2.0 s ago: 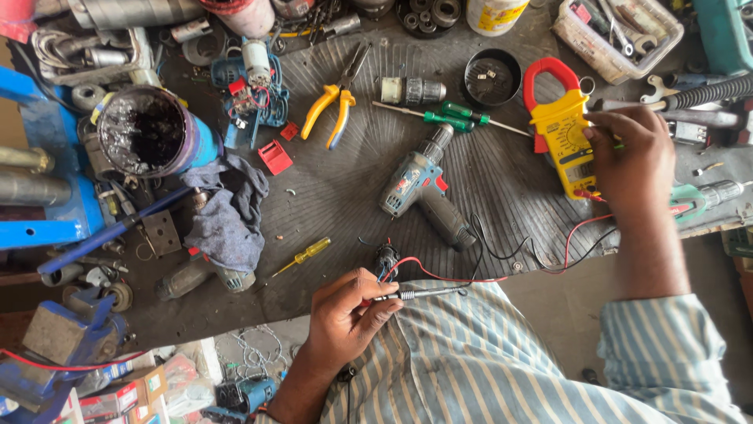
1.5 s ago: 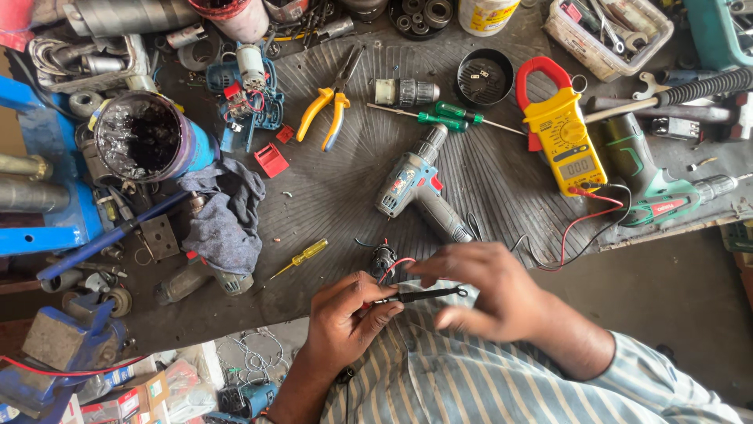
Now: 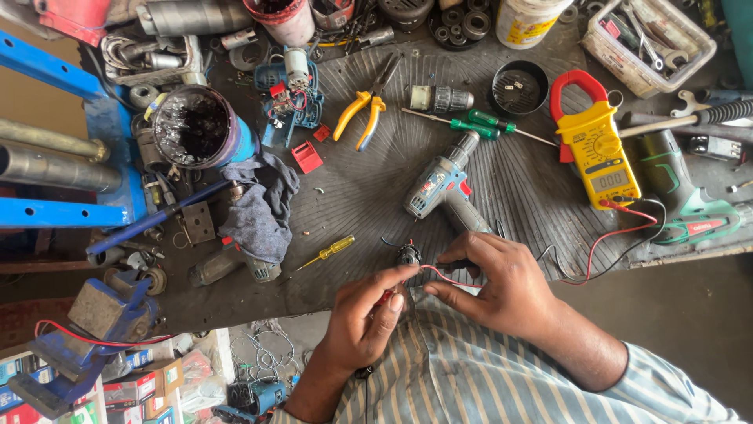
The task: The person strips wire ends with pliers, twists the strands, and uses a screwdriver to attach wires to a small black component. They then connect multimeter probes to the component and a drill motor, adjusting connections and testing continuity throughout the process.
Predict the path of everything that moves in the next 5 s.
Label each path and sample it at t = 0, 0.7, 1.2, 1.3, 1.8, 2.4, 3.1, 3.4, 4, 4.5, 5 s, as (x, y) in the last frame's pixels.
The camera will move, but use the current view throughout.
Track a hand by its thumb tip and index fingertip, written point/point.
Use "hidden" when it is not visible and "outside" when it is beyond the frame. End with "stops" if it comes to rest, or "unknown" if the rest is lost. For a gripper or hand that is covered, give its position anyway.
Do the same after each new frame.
red multimeter probe: (386, 298) hidden hidden hidden (390, 291) (376, 307) (363, 297) (316, 249) (339, 251) stops
black multimeter probe: (453, 265) (456, 268) (456, 275) (461, 278) (465, 281) (474, 277) (502, 203) (490, 226) (465, 215) hidden hidden
small silver drill motor: (296, 68) (296, 68) (296, 68) (296, 68) (296, 68) (296, 68) (296, 68) (296, 68) (293, 67) (319, 103) (388, 210)
blue drill housing half with red switch: (284, 112) (284, 112) (284, 112) (284, 112) (284, 112) (284, 112) (284, 112) (284, 112) hidden hidden (332, 165)
blue drill housing half with thin wires: (308, 97) (308, 97) (308, 97) (308, 97) (308, 97) (308, 97) (308, 97) (308, 97) (302, 83) (297, 72) (294, 101)
grey-blue cordless drill: (442, 186) (442, 186) (442, 186) (442, 186) (442, 186) (442, 186) (442, 186) (442, 186) (442, 186) (443, 182) (461, 183)
left hand: (398, 295)/(410, 266) (403, 295)/(417, 269) (404, 296)/(417, 269) (403, 297)/(414, 265) (399, 298)/(407, 263) (402, 304)/(401, 260) (378, 298)/(380, 260) (328, 242)/(313, 214) (318, 68)/(270, 55) (328, 110)/(301, 82) (388, 228)/(373, 199)
right hand: (430, 292)/(449, 260) (433, 289)/(452, 265) (433, 289)/(449, 274) (434, 289)/(447, 276) (434, 295)/(451, 281) (442, 302)/(466, 280) (492, 236)/(501, 191) (473, 236)/(473, 209) (448, 219)/(445, 199) (450, 223)/(459, 187) (477, 216)/(480, 197)

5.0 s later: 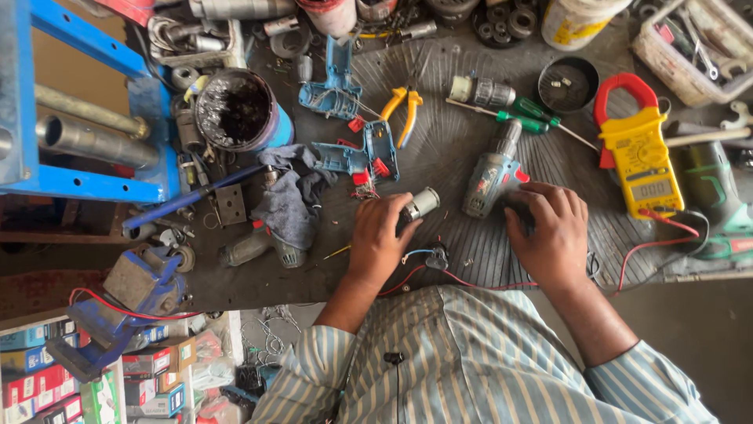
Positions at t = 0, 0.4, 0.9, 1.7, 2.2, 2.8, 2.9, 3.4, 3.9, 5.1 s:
left hand: (418, 222)/(407, 193) (380, 249)/(386, 238) (434, 286)/(431, 253) (398, 238)/(396, 226) (409, 242)/(412, 226) (414, 210)/(413, 201) (414, 211)/(414, 201) (416, 213)/(411, 207) (414, 215)/(407, 211) (413, 215)/(407, 213)
right hand: (511, 216)/(516, 197) (500, 259)/(482, 248) (421, 219)/(415, 188) (427, 224)/(414, 193) (435, 225)/(419, 193) (441, 219)/(417, 197) (442, 220)/(417, 197) (440, 221)/(416, 199) (439, 221)/(413, 201) (465, 280)/(451, 261)

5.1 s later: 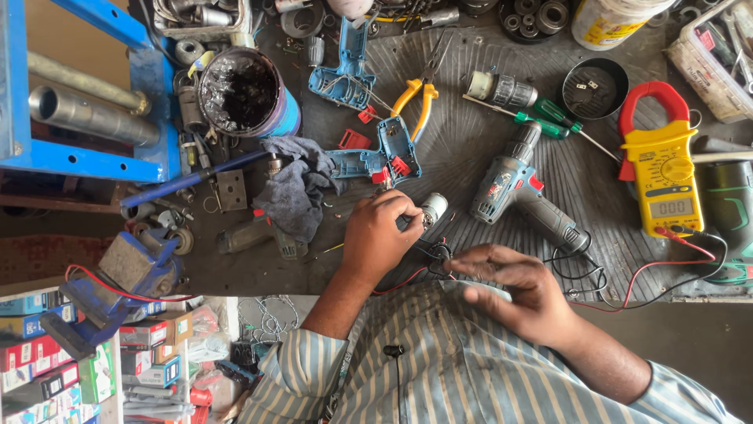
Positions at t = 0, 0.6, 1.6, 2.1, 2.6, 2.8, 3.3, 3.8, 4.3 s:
black battery pack: (438, 261) (438, 261) (438, 261) (438, 261) (438, 261) (438, 261) (444, 267) (450, 272) (422, 291)
short blue wire: (420, 246) (423, 242) (423, 240) (423, 239) (425, 245) (423, 251) (407, 257) (390, 264) (371, 271)
left hand: (419, 216)/(413, 214) (419, 206)/(410, 205) (422, 204)/(412, 206) (423, 206)/(412, 207) (420, 207)/(412, 205) (417, 216)/(412, 212) (458, 273)/(448, 263) (429, 253)/(422, 247) (316, 235)/(306, 239)
right hand: (469, 291)/(456, 271) (450, 241)/(452, 233) (442, 230)/(449, 226) (441, 230)/(448, 226) (446, 234)/(449, 230) (466, 246)/(463, 236) (463, 270)/(474, 253) (436, 288)/(436, 251) (412, 318)/(410, 267)

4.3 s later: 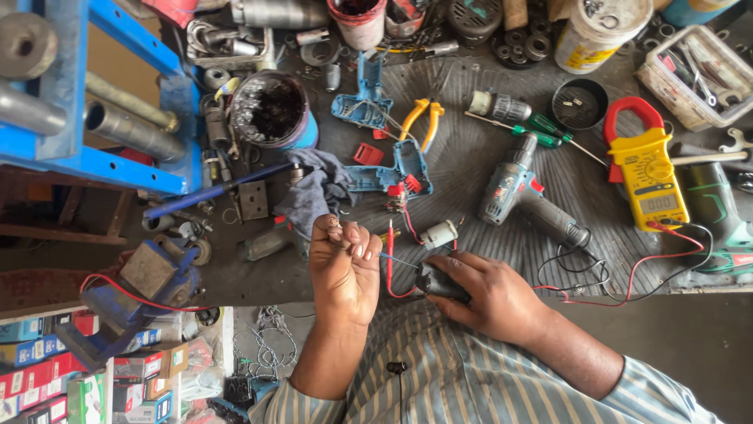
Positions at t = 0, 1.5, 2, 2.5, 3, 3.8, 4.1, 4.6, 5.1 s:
black battery pack: (441, 283) (453, 367) (522, 348) (596, 340) (676, 382) (691, 370) (667, 356) (696, 353) (708, 361)
yellow tester screwdriver: (371, 244) (371, 244) (380, 239) (383, 243) (402, 265) outside (683, 405) outside (693, 423)
short blue wire: (395, 260) (351, 302) (355, 271) (358, 249) (359, 233) stops
left hand: (345, 227)/(335, 231) (318, 259)/(309, 247) (373, 241)/(371, 231) (384, 248)/(374, 233) (422, 269)/(410, 254) outside/(725, 405) (692, 418)/(744, 376) (737, 415)/outside (733, 415)/(745, 405)
right hand: (434, 307)/(430, 258) (443, 397)/(437, 355) (513, 373)/(508, 330) (593, 372)/(589, 326) (667, 420)/(684, 362) (667, 380)/(694, 344) (648, 366)/(670, 329) (675, 379)/(700, 333) (677, 377)/(723, 341)

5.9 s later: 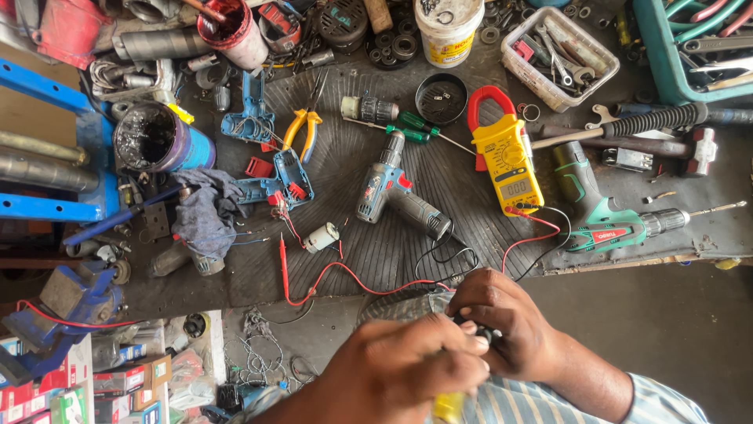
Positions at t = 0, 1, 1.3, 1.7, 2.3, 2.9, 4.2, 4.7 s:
black battery pack: (482, 334) (491, 370) (491, 374) (506, 377) (457, 403) (442, 397) (376, 78) (369, 84)
yellow tester screwdriver: (449, 400) (400, 366) (401, 367) (412, 373) (374, 370) (349, 350) (207, 285) (256, 279)
left hand: (455, 397)/(472, 375) (438, 355)/(429, 362) (440, 365)/(434, 362) (441, 394)/(441, 369) (426, 386)/(403, 347) (379, 350)/(375, 327) (220, 293)/(201, 255) (251, 291)/(241, 289)
right hand: (453, 336)/(467, 310) (446, 373)/(475, 349) (448, 378)/(471, 355) (481, 409)/(481, 359) (468, 422)/(447, 376) (447, 409)/(424, 365) (336, 89)/(335, 52) (438, 165)/(442, 155)

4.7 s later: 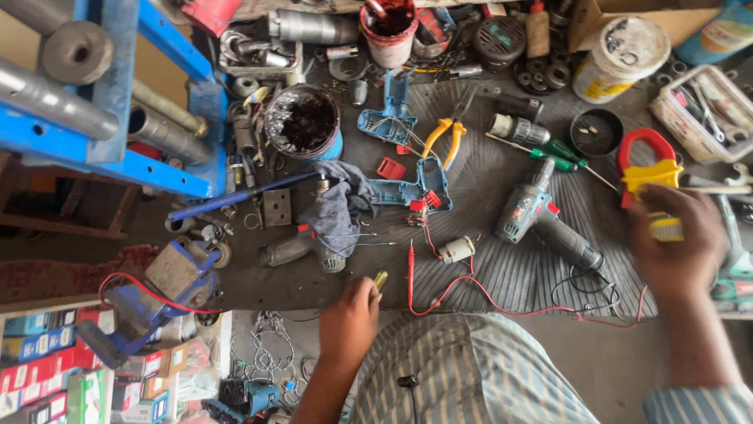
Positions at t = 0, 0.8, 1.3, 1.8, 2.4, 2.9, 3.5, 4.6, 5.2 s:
short blue wire: (375, 244) hidden hidden (678, 254) (736, 283) (670, 265) (620, 278) (601, 284) (644, 289)
left hand: (378, 296)/(370, 292) (374, 237)/(370, 233) (509, 264)/(506, 253) (708, 267)/(699, 263) outside/(748, 281) (685, 264)/(680, 254) (632, 280)/(625, 268) (621, 293)/(617, 280) (662, 297)/(655, 287)
right hand: (637, 202)/(648, 194) (692, 350)/(702, 338) (638, 325)/(640, 306) outside outside outside/(752, 317) (709, 342)/(741, 325) (732, 328)/(716, 331) (738, 330)/(682, 320)

